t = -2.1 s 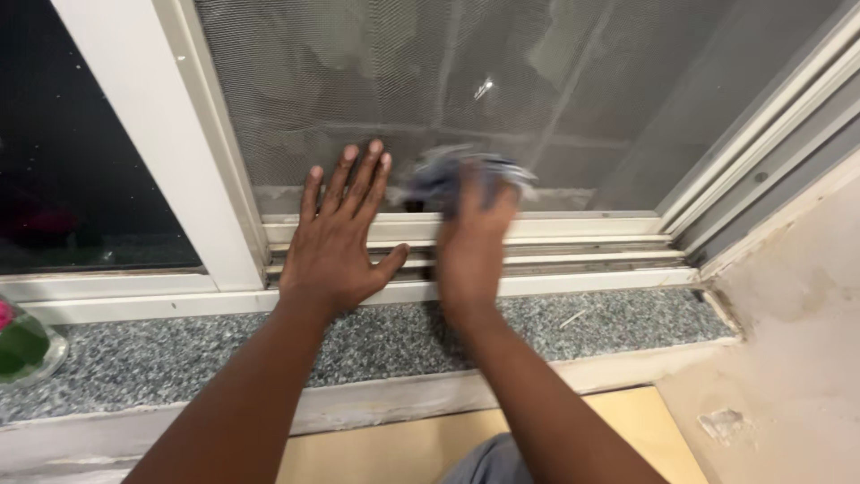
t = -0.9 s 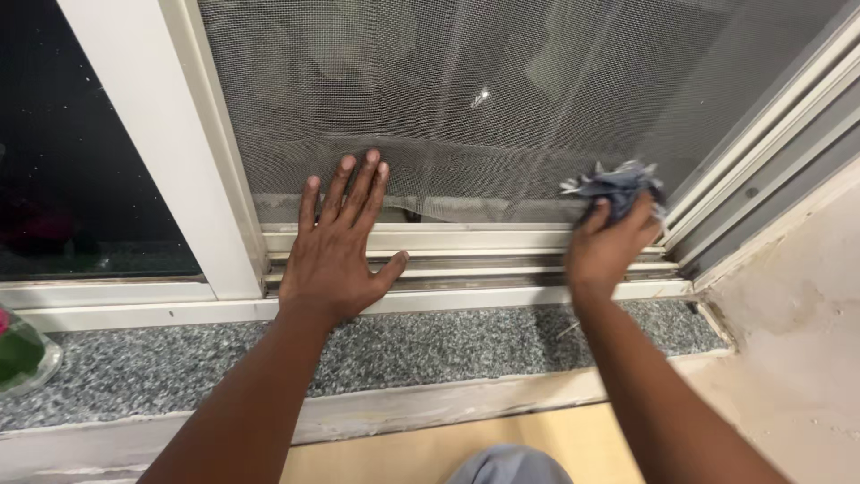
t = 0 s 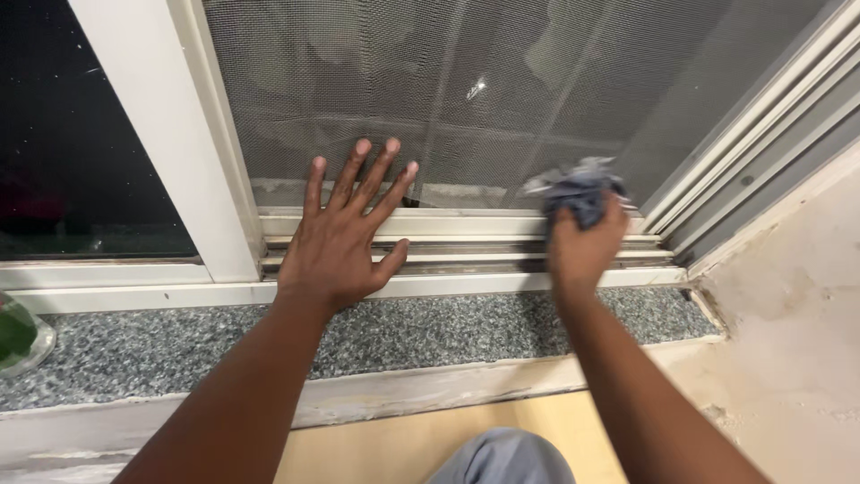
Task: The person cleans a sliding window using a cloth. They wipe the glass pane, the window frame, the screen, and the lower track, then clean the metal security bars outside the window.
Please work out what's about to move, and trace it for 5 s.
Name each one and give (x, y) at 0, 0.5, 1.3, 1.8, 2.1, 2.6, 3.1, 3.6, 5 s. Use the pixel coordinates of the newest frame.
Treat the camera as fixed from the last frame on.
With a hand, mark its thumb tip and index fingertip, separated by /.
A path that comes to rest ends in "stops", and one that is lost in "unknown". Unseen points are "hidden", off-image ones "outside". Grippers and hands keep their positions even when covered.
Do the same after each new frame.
blue-grey cloth: (582, 191) (667, 196) (601, 200) (623, 221) (550, 211) (584, 206) (592, 198) (586, 216) (500, 221)
white-framed sliding mesh screen: (484, 108) (494, 106) (492, 111) (492, 106) (488, 112) (481, 113) (464, 114) (446, 115) (306, 113)
left hand: (407, 245)/(414, 169) (408, 238)/(407, 165) (413, 241)/(417, 169) (405, 238)/(405, 167) (402, 236)/(396, 166) (395, 229)/(398, 168) (376, 224)/(364, 166) (397, 231)/(410, 173) (400, 248)/(412, 188)
right hand: (567, 212)/(605, 187) (630, 208)/(701, 196) (573, 228)/(602, 198) (605, 245)/(642, 210) (537, 240)/(570, 224) (559, 227)/(602, 209) (571, 221)/(622, 192) (576, 219)/(615, 205) (504, 233)/(530, 215)

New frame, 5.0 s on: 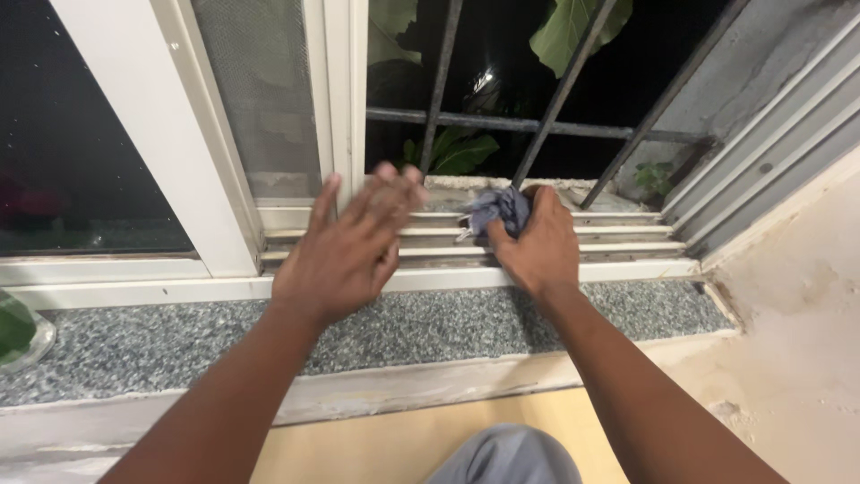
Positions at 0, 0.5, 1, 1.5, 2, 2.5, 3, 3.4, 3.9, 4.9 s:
blue-grey cloth: (497, 214) (573, 216) (442, 219) (522, 208) (584, 206) (400, 207) (582, 204) (382, 230) (398, 218) (383, 220)
white-framed sliding mesh screen: (293, 108) (260, 84) (256, 106) stops
left hand: (395, 243)/(405, 182) (401, 250)/(343, 198) (428, 245)/(385, 193) (428, 238)/(396, 194) (417, 220)/(392, 205) (419, 212)/(390, 174) (414, 210)/(389, 176) (414, 206)/(398, 175) (424, 238)/(384, 188) (403, 237)/(371, 199)
right hand: (501, 226)/(528, 207) (575, 230)/(591, 204) (466, 237)/(467, 204) (521, 217)/(527, 206) (586, 231)/(578, 214) (413, 234)/(414, 204) (580, 222)/(589, 213) (373, 257)/(397, 196) (528, 226)/(550, 203) (518, 228)/(542, 205)

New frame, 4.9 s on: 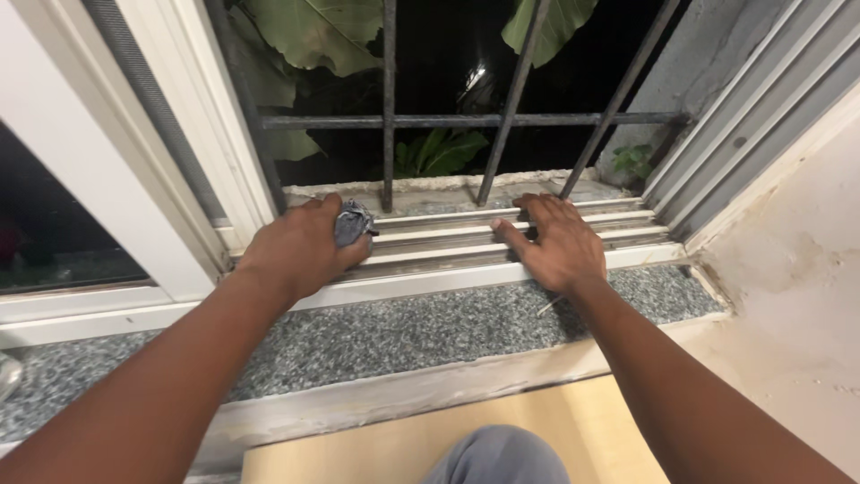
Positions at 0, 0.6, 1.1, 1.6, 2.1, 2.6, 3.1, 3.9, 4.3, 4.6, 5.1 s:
blue-grey cloth: (352, 225) (358, 239) (562, 198) (511, 205) (408, 206) (587, 197) (370, 196) (412, 206) (559, 202) (531, 209) (495, 210)
left hand: (372, 241)/(340, 204) (342, 193)/(350, 182) (373, 199)/(368, 205) (373, 198)/(369, 220) (381, 200)/(370, 200) (381, 201)/(371, 211) (363, 190)/(364, 199) (383, 202)/(375, 219) (379, 202)/(372, 225) stops
right hand: (494, 222)/(521, 197) (355, 244)/(362, 212) (561, 209)/(570, 195) (520, 229)/(514, 217) (417, 230)/(415, 214) (595, 203)/(600, 183) (363, 242)/(361, 213) (413, 235)/(408, 216) (557, 217)/(548, 211) (524, 224)/(527, 206) (504, 230)/(491, 217)

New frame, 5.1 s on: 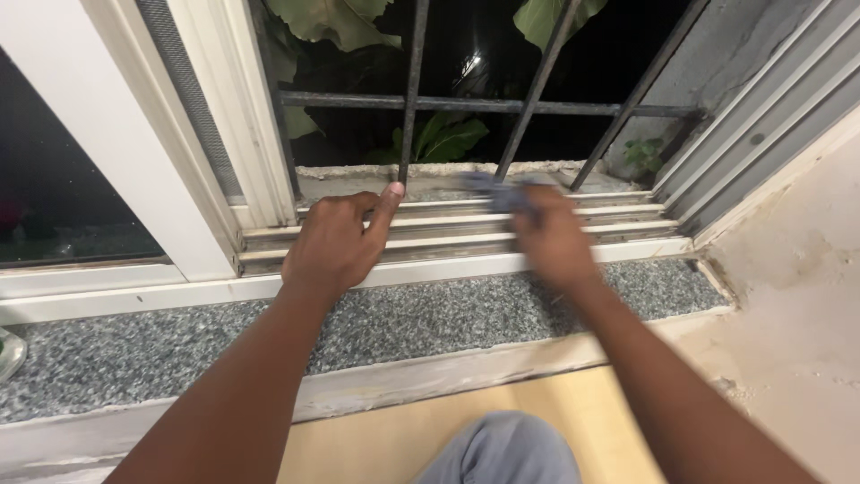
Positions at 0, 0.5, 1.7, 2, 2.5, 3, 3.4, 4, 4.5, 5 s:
blue-grey cloth: (508, 198) (398, 222) (617, 191) (453, 205) (549, 202) (431, 207) (591, 27) (509, 14) (430, 90) (411, 94)
left hand: (398, 189)/(381, 215) (384, 220)/(371, 198) (386, 221)/(362, 190) (386, 223)/(358, 191) (385, 226)/(358, 193) (383, 232)/(359, 192) (384, 171)/(380, 79) (373, 121)/(356, 98) (337, 119)/(368, 101) (344, 116)/(367, 104)
right hand: (516, 218)/(503, 205) (413, 245)/(413, 219) (613, 206)/(627, 190) (455, 221)/(455, 205) (548, 220)/(554, 198) (442, 237)/(441, 209) (573, 75)/(602, 32) (498, 75)/(511, 7) (446, 113)/(454, 95) (467, 118)/(453, 96)

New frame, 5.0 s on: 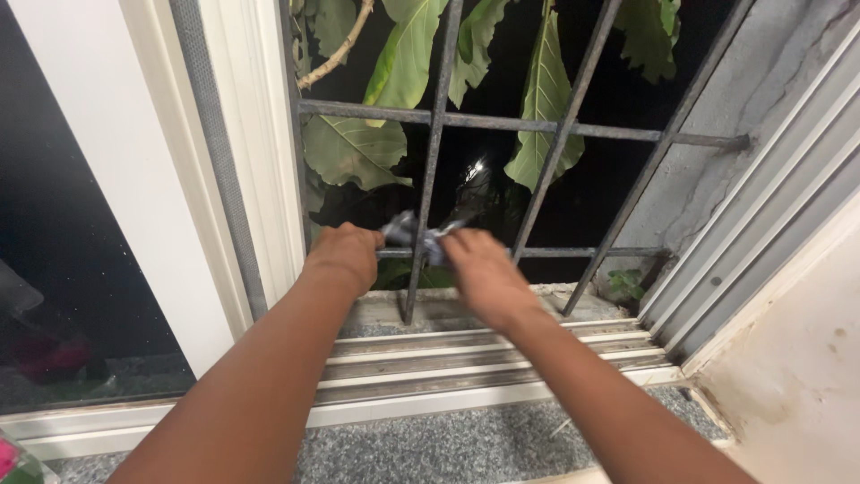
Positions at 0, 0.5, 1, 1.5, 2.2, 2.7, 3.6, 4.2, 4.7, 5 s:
blue-grey cloth: (421, 238) (508, 228) (499, 230) (558, 160) (563, 143) (542, 177) (578, 188) (447, 230) (447, 145) (433, 215)
right hand: (467, 258)/(456, 239) (531, 234)/(530, 228) (527, 236)/(530, 237) (563, 167)/(567, 163) (540, 156)/(587, 133) (531, 190)/(554, 176) (555, 223)/(579, 194) (481, 275)/(471, 236) (414, 174)/(433, 164) (405, 229)/(424, 199)

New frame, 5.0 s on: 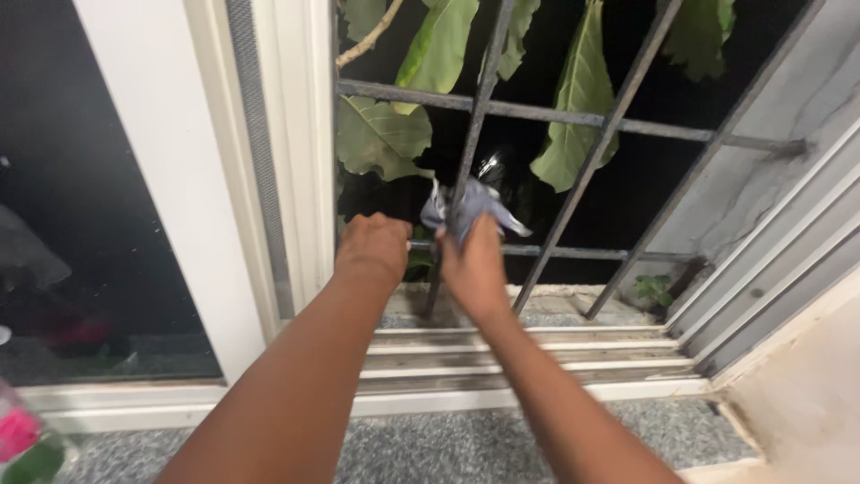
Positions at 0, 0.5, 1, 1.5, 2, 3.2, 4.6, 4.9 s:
blue-grey cloth: (470, 210) (462, 217) (459, 223) (594, 201) (620, 152) (507, 201) (516, 206) (478, 224)
left hand: (403, 243)/(403, 239) (400, 241)/(404, 236) (396, 245)/(399, 240) (398, 240)/(403, 238) (399, 245)/(403, 238) (399, 244)/(402, 239) (442, 237)/(411, 211) (478, 235)/(445, 219)
right hand: (441, 222)/(462, 192) (435, 234)/(463, 197) (448, 259)/(466, 210) (544, 223)/(581, 205) (567, 176)/(610, 160) (474, 245)/(501, 204) (497, 230)/(538, 204) (497, 223)/(484, 236)

